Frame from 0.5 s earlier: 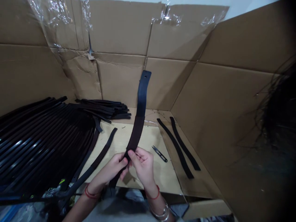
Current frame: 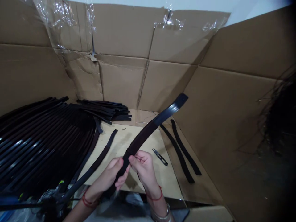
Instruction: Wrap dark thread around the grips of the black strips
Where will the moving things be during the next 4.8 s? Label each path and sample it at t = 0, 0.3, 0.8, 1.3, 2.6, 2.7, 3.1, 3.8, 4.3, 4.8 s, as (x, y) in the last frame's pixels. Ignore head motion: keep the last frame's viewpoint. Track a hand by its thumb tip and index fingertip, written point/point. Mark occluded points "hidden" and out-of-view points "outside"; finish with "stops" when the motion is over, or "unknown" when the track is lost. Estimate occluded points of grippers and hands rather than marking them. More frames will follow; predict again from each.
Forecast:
curved black strip with thread-wrapped grip: (145, 134) (146, 132) (137, 128) (140, 130) (141, 131) (143, 136) (144, 128) (139, 128) (131, 128) (132, 135)
left hand: (126, 154)/(129, 165) (126, 153)/(127, 167) (125, 156)/(126, 171) (124, 157)/(124, 171) (126, 159)/(126, 166) (125, 158)/(126, 169) (122, 151)/(124, 168) (121, 155)/(126, 175) (122, 153)/(122, 175) (124, 153)/(125, 174)
right hand: (128, 151)/(127, 158) (127, 153)/(124, 152) (128, 154)/(126, 160) (127, 156)/(124, 154) (126, 155)/(124, 152) (124, 156)/(123, 157) (128, 152)/(127, 162) (121, 159)/(122, 162) (125, 158)/(130, 163) (127, 156)/(131, 162)

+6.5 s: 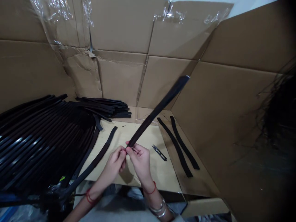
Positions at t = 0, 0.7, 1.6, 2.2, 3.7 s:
curved black strip with thread-wrapped grip: (144, 126) (138, 129) (140, 132) (141, 136) (135, 126)
left hand: (126, 150)/(127, 159) (126, 158)/(126, 167) (127, 154)/(127, 169) (122, 148)/(130, 171) (127, 157)/(128, 160)
right hand: (126, 147)/(125, 144) (126, 152)/(124, 149) (128, 150)/(127, 155) (134, 152)/(126, 152) (126, 152)/(122, 151)

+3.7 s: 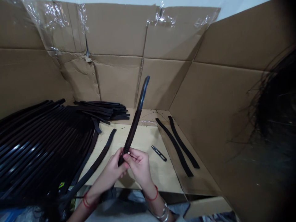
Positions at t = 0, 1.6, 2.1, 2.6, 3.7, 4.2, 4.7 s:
curved black strip with thread-wrapped grip: (133, 128) (135, 132) (147, 129) (128, 127) (129, 132) (135, 131) (144, 130)
right hand: (124, 155)/(121, 153) (127, 154)/(123, 153) (124, 158)/(123, 161) (123, 156)/(121, 162) (127, 153)/(127, 164) (125, 154)/(123, 161) (128, 149)/(123, 150)

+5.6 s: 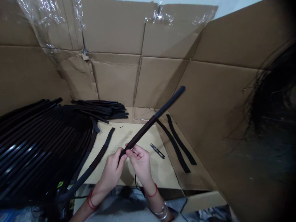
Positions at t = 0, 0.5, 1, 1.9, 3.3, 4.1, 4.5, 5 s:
curved black strip with thread-wrapped grip: (143, 131) (144, 129) (138, 132) (140, 129) (131, 135) (134, 129) (134, 136) (137, 133)
left hand: (126, 158)/(126, 161) (126, 154)/(129, 166) (124, 151)/(126, 167) (126, 154)/(129, 165) (121, 158)/(125, 172) (122, 154)/(125, 168) (119, 154)/(121, 175) (124, 159)/(124, 179)
right hand: (128, 151)/(125, 150) (126, 152)/(124, 149) (127, 152)/(122, 154) (129, 149)/(127, 155) (125, 156)/(126, 165) (124, 154)/(124, 161) (128, 161)/(122, 161) (133, 160)/(129, 166)

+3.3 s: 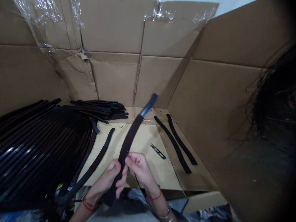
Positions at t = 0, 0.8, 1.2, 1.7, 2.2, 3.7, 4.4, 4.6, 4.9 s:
curved black strip with thread-wrapped grip: (131, 135) (134, 128) (134, 136) (137, 133) (139, 138) (134, 134) (128, 134) (129, 133) (129, 136)
left hand: (120, 158)/(125, 173) (121, 154)/(125, 168) (119, 154)/(121, 175) (124, 159)/(124, 179) (126, 163)/(123, 184) (127, 159)/(129, 174) (119, 153)/(117, 175) (117, 153)/(113, 176) (117, 157)/(114, 181)
right hand: (125, 156)/(126, 165) (123, 154)/(124, 161) (128, 161)/(122, 161) (133, 160)/(129, 166) (137, 156)/(130, 161) (128, 159)/(125, 158) (124, 156)/(119, 155) (126, 156)/(121, 152) (124, 159)/(117, 155)

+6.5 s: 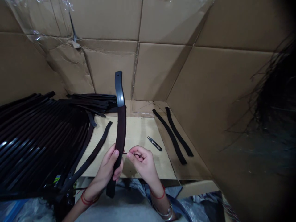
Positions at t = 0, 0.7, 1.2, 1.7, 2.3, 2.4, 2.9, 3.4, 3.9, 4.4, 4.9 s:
curved black strip with thread-wrapped grip: (121, 129) (83, 100) (116, 120) (121, 124) (120, 124) (120, 124) (120, 124) (120, 122) (118, 124) (117, 118) (119, 120)
small black thread snips: (155, 144) (155, 144) (155, 144) (155, 144) (155, 144) (155, 144) (152, 145) (132, 154) (133, 152) (127, 157) (127, 150)
dark thread: (132, 154) (130, 156) (129, 157) (124, 148) (129, 147) (131, 147) (127, 160) (128, 164) (125, 157) (123, 158) (127, 147)
left hand: (120, 149)/(122, 153) (90, 125)/(94, 124) (116, 137)/(116, 141) (119, 141)/(121, 144) (120, 142)/(122, 150) (120, 141)/(122, 149) (119, 141)/(123, 146) (118, 140)/(122, 146) (119, 140)/(122, 148) (118, 140)/(121, 146) (120, 142)/(123, 149)

